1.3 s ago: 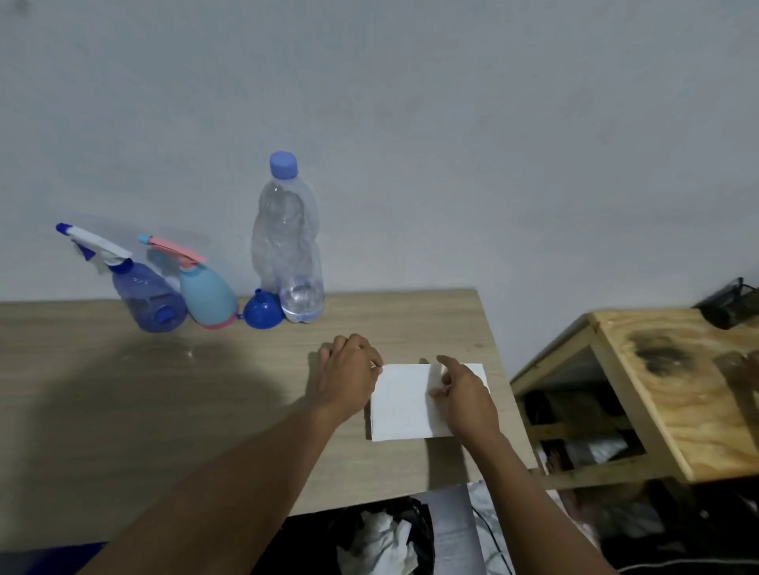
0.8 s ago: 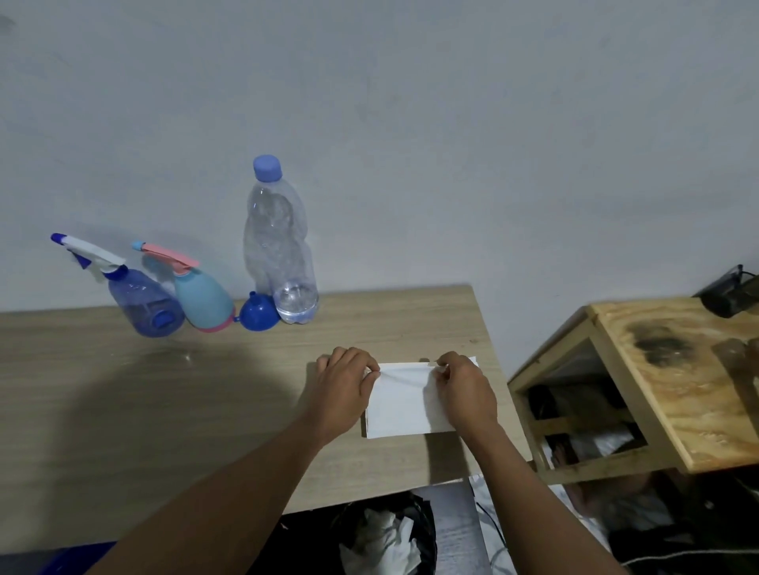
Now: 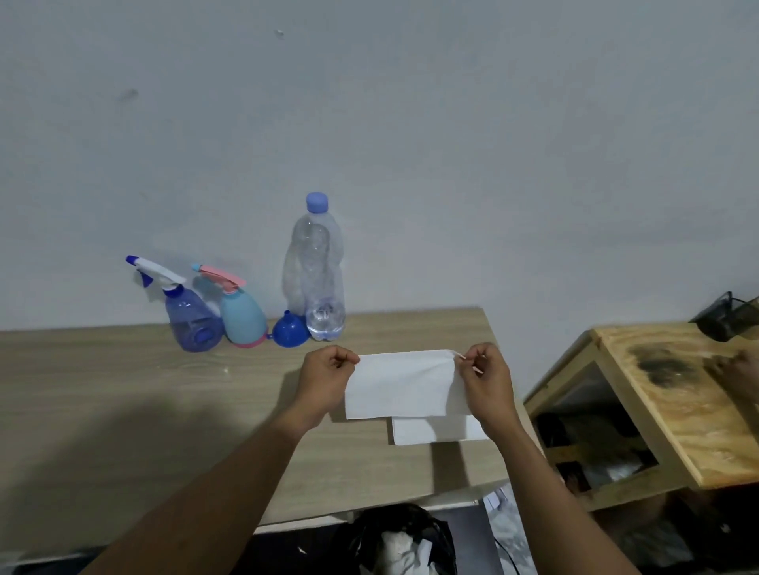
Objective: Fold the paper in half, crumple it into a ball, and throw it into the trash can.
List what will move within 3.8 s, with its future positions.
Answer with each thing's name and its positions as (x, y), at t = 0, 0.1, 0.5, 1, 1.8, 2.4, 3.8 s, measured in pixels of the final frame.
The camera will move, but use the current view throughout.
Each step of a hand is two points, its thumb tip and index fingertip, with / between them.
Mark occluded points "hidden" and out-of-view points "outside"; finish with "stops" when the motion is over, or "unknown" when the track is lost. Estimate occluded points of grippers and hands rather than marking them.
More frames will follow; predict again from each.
white paper sheet: (407, 384) (392, 389) (273, 416) (105, 420) (68, 387) (81, 387) (304, 385)
left hand: (348, 363)/(358, 359) (330, 370)/(338, 359) (213, 414)/(217, 400) (32, 435)/(47, 408) (36, 382)/(50, 360) (44, 393)/(52, 369) (289, 390)/(276, 363)
right hand: (461, 359)/(467, 362) (444, 359)/(452, 362) (328, 397)/(320, 385) (150, 426)/(161, 386) (62, 398)/(87, 363) (72, 393)/(105, 362) (307, 389)/(319, 360)

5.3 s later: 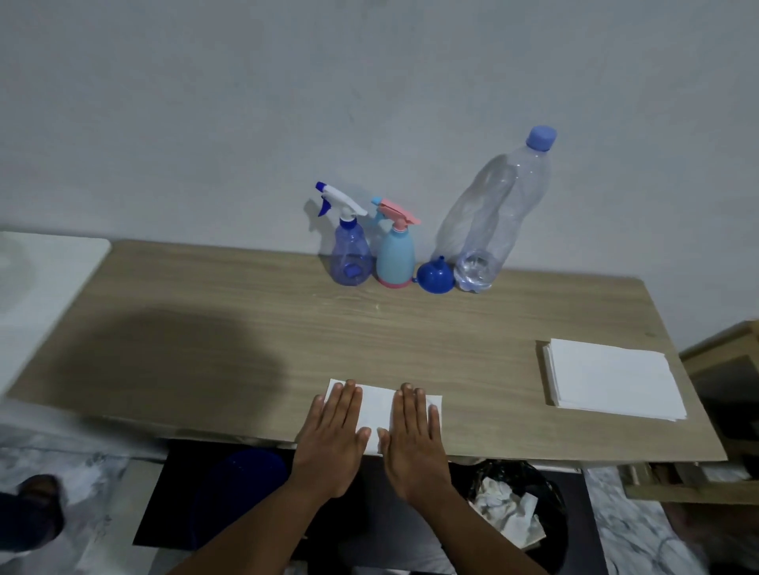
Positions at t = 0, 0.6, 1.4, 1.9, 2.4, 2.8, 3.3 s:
white paper sheet: (379, 418) (283, 379) (280, 296) (279, 300) (278, 324) (320, 348) (501, 468)
left hand: (362, 425)/(351, 393) (259, 382)/(256, 360) (267, 300)/(261, 276) (245, 310)/(253, 301) (234, 331)/(244, 329) (271, 351)/(286, 345) (440, 476)/(446, 477)
right hand: (387, 426)/(403, 404) (285, 393)/(306, 363) (284, 302)/(301, 277) (313, 313)/(310, 291) (313, 328)/(307, 318) (370, 357)/(358, 352) (561, 473)/(562, 474)

